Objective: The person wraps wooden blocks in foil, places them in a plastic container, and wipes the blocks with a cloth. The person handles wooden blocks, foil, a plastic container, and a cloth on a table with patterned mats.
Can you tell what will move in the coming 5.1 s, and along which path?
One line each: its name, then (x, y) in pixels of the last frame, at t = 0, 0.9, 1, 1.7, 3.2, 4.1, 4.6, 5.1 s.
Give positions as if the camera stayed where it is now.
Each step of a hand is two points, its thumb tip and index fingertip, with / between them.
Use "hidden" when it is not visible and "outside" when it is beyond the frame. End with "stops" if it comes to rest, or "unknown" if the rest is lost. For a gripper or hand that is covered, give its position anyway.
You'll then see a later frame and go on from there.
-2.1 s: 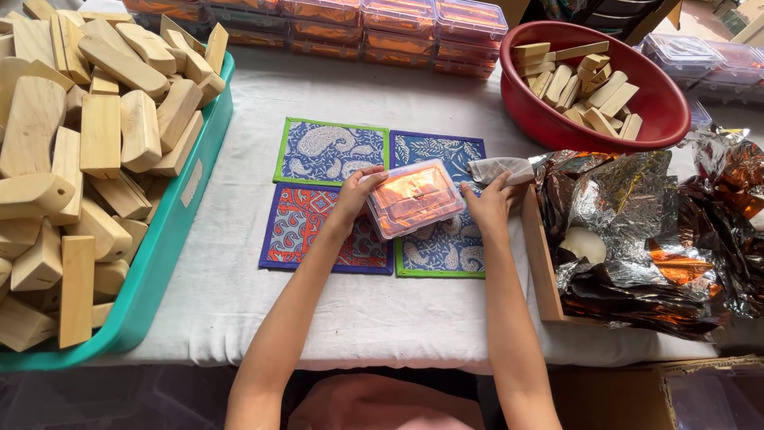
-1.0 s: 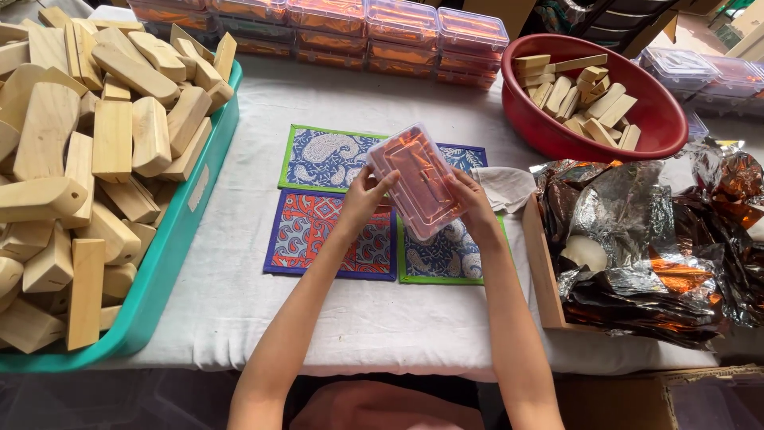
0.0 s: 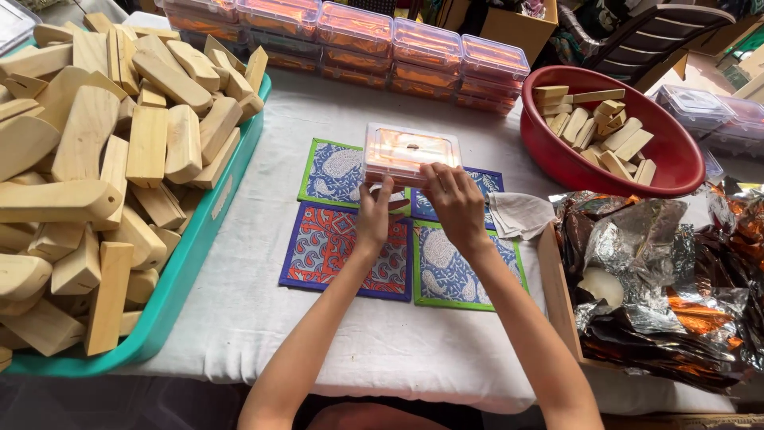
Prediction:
clear plastic container of foil-wrapped blocks: (412, 155) (530, 65) (542, 55) (545, 54) outside stops
white cloth: (521, 215) (521, 215) (521, 215) (521, 215) (458, 112) (443, 116) (439, 142) (433, 163)
left hand: (394, 183)/(382, 178) (465, 289)/(464, 267) (468, 294)/(469, 276) (471, 293)/(476, 283) (453, 144)/(435, 130) (433, 136)/(421, 139) (429, 162)/(417, 166) (425, 188)/(411, 188)
right hand: (422, 189)/(426, 164) (542, 90)/(544, 74) (555, 80)/(555, 66) (561, 79)/(564, 60) (460, 113)/(457, 104) (594, 81)/(607, 75) (580, 116)/(597, 95) (590, 88)/(605, 78)

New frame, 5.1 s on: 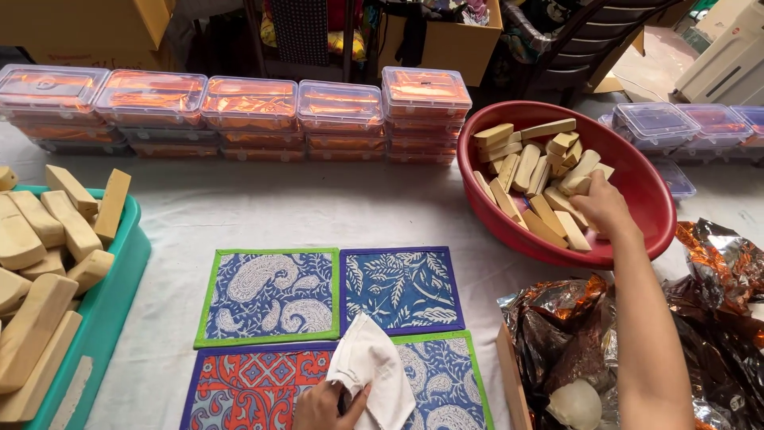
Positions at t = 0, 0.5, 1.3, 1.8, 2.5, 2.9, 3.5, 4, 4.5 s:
white cloth: (371, 369) (383, 380) (383, 382) (387, 373) (326, 325) (388, 359) (388, 353) (394, 321) (405, 340)
curved wooden block: hidden hidden hidden (534, 189) (402, 348) (402, 344) (402, 338) (402, 335) (411, 316)
left hand: (367, 393)/(352, 384) (378, 407)/(365, 385) (378, 413)/(365, 392) (374, 377)/(361, 357) (349, 353)/(336, 334) (386, 411)/(381, 394) (370, 415)/(368, 408) (365, 391)/(362, 381) (412, 382)/(355, 332)
right hand: (569, 204)/(587, 186) (516, 189)/(520, 159) (502, 159)/(508, 152) (509, 153)/(516, 134) (369, 302)/(372, 271) (396, 328)/(375, 317) (385, 339)/(395, 313) (397, 327)/(406, 291) (425, 312)/(398, 303)

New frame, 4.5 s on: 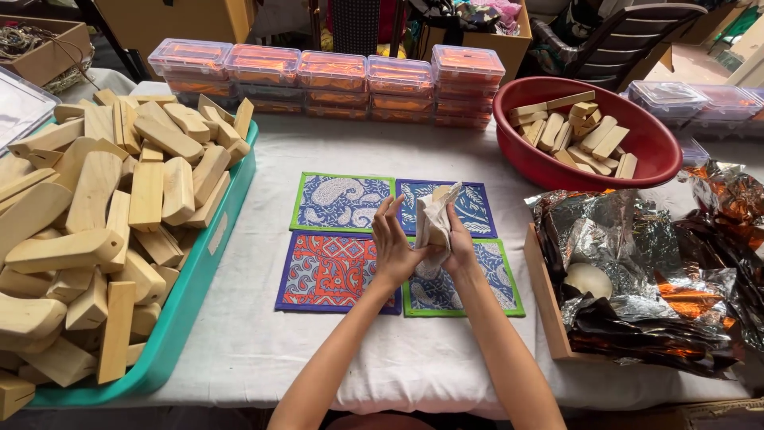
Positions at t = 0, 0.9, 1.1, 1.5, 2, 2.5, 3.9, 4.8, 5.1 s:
white cloth: (433, 227) (443, 217) (461, 211) (417, 223) (432, 214) (443, 204) (447, 204) (445, 206) (441, 206)
curved wooden block: (439, 199) (412, 229) (458, 243) (412, 196) (404, 218) (448, 238) (448, 240) (431, 238) (434, 240)
left hand: (440, 248)/(397, 198) (418, 228)/(408, 225) (446, 259)/(445, 242) (424, 238)/(385, 194) (414, 224)/(398, 217) (448, 262)/(434, 214) (453, 264)/(440, 219) (432, 250)/(428, 240) (444, 264)/(424, 210)
right hand: (449, 203)/(428, 200) (452, 201)/(444, 196) (472, 200)/(464, 195) (431, 208)/(423, 196) (451, 200)/(435, 197) (467, 198)/(446, 196) (466, 199)/(456, 195) (461, 200)/(450, 191) (457, 199)/(443, 193)

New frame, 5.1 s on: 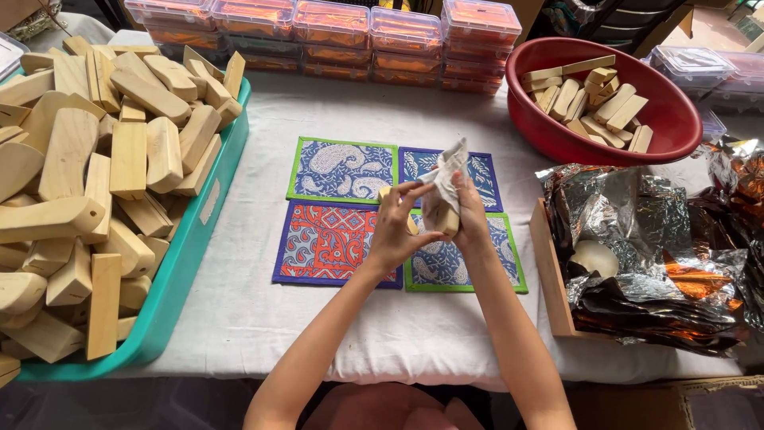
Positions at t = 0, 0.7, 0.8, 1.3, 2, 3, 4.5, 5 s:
white cloth: (445, 178) (443, 191) (464, 185) (427, 200) (461, 176) (425, 203) (472, 172) (415, 205)
curved wooden block: (400, 211) (400, 211) (400, 211) (385, 199) (370, 187) (401, 180) (454, 219) (403, 178)
curved wooden block: (445, 217) (417, 195) (436, 201) (413, 216) stops
left hand: (447, 240)/(428, 182) (411, 199)/(405, 169) (419, 208)/(422, 189) (431, 224)/(405, 172) (387, 197)/(366, 166) (416, 210)/(384, 152) (444, 244)/(442, 215) (427, 220)/(385, 157)
right hand: (463, 171)/(448, 164) (450, 176)/(438, 179) (476, 170)/(463, 176) (439, 186)/(428, 186) (471, 174)/(462, 173) (429, 185)/(423, 174) (503, 173)/(472, 165) (420, 191)/(410, 180)

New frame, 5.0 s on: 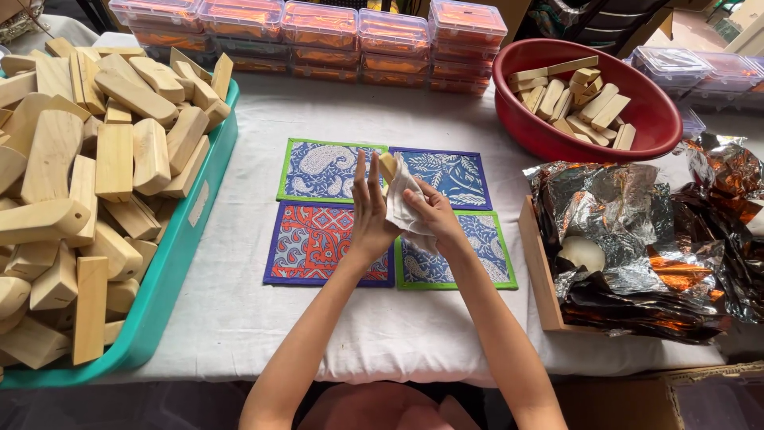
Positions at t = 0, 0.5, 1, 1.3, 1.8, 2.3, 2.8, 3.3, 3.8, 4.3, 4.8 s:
white cloth: (407, 204) (451, 182) (422, 181) (400, 206) (425, 195) (498, 152) (486, 177) stops
curved wooden block: (393, 173) (431, 205) (419, 212) (385, 167) (392, 182) (382, 182) (375, 188) (381, 192) (389, 197) (378, 196) (382, 194)
curved wooden block: (397, 205) (397, 205) (397, 205) (397, 205) (397, 205) (397, 205) (406, 204) (428, 183) (424, 200) (423, 196) (416, 210)
left hand: (420, 219)/(376, 156) (418, 218)/(415, 195) (433, 239)/(412, 178) (413, 219)/(388, 163) (393, 195)/(372, 167) (381, 181)/(358, 172) (382, 180)/(371, 172) (387, 187)/(377, 168) (391, 197)/(393, 169) (389, 193)/(374, 168) (386, 195)/(376, 170)
right hand: (412, 189)/(402, 179) (464, 169)/(454, 169) (440, 175)/(420, 175) (402, 193)/(391, 181) (432, 180)/(423, 178) (497, 173)/(499, 162) (405, 209)/(415, 184) (440, 182)/(439, 168) (436, 182)/(435, 175) (447, 181)/(446, 182) (414, 207)/(423, 183)

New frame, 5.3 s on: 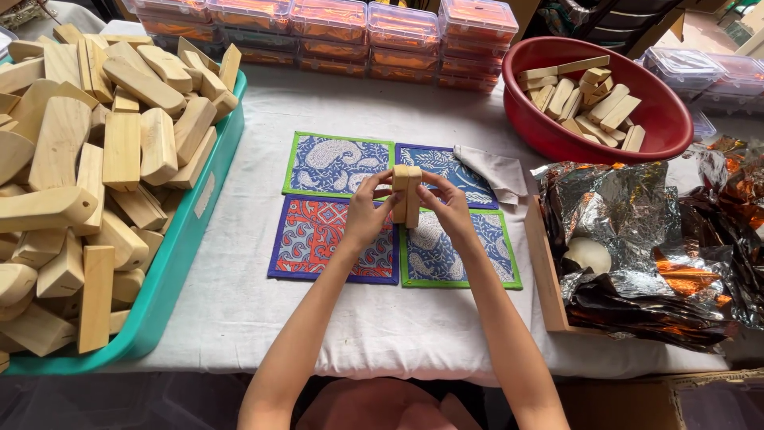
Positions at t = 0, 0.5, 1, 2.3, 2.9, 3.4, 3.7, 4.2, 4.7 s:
curved wooden block: (400, 193) (409, 196) (415, 195) (413, 202) stops
curved wooden block: (413, 197) (421, 201) (417, 207) (413, 214) stops
silver foil sheet: (623, 214) (623, 214) (623, 214) (623, 214) (623, 214) (623, 214) (633, 223) (640, 187) (466, 67)
left hand: (403, 195)/(396, 171) (411, 206)/(395, 165) (401, 218)/(395, 181) (390, 218)/(396, 186) (396, 218)/(393, 182) (398, 198)/(392, 180) (398, 197)/(391, 181) (398, 197)/(390, 181) (402, 192)/(395, 178)
right hand: (417, 190)/(418, 172) (411, 202)/(420, 169) (429, 203)/(433, 171) (428, 223)/(421, 194) (435, 200)/(442, 168) (629, 198)/(675, 161) (671, 199)/(684, 194) (727, 144)/(733, 141) (527, 141)/(534, 143)

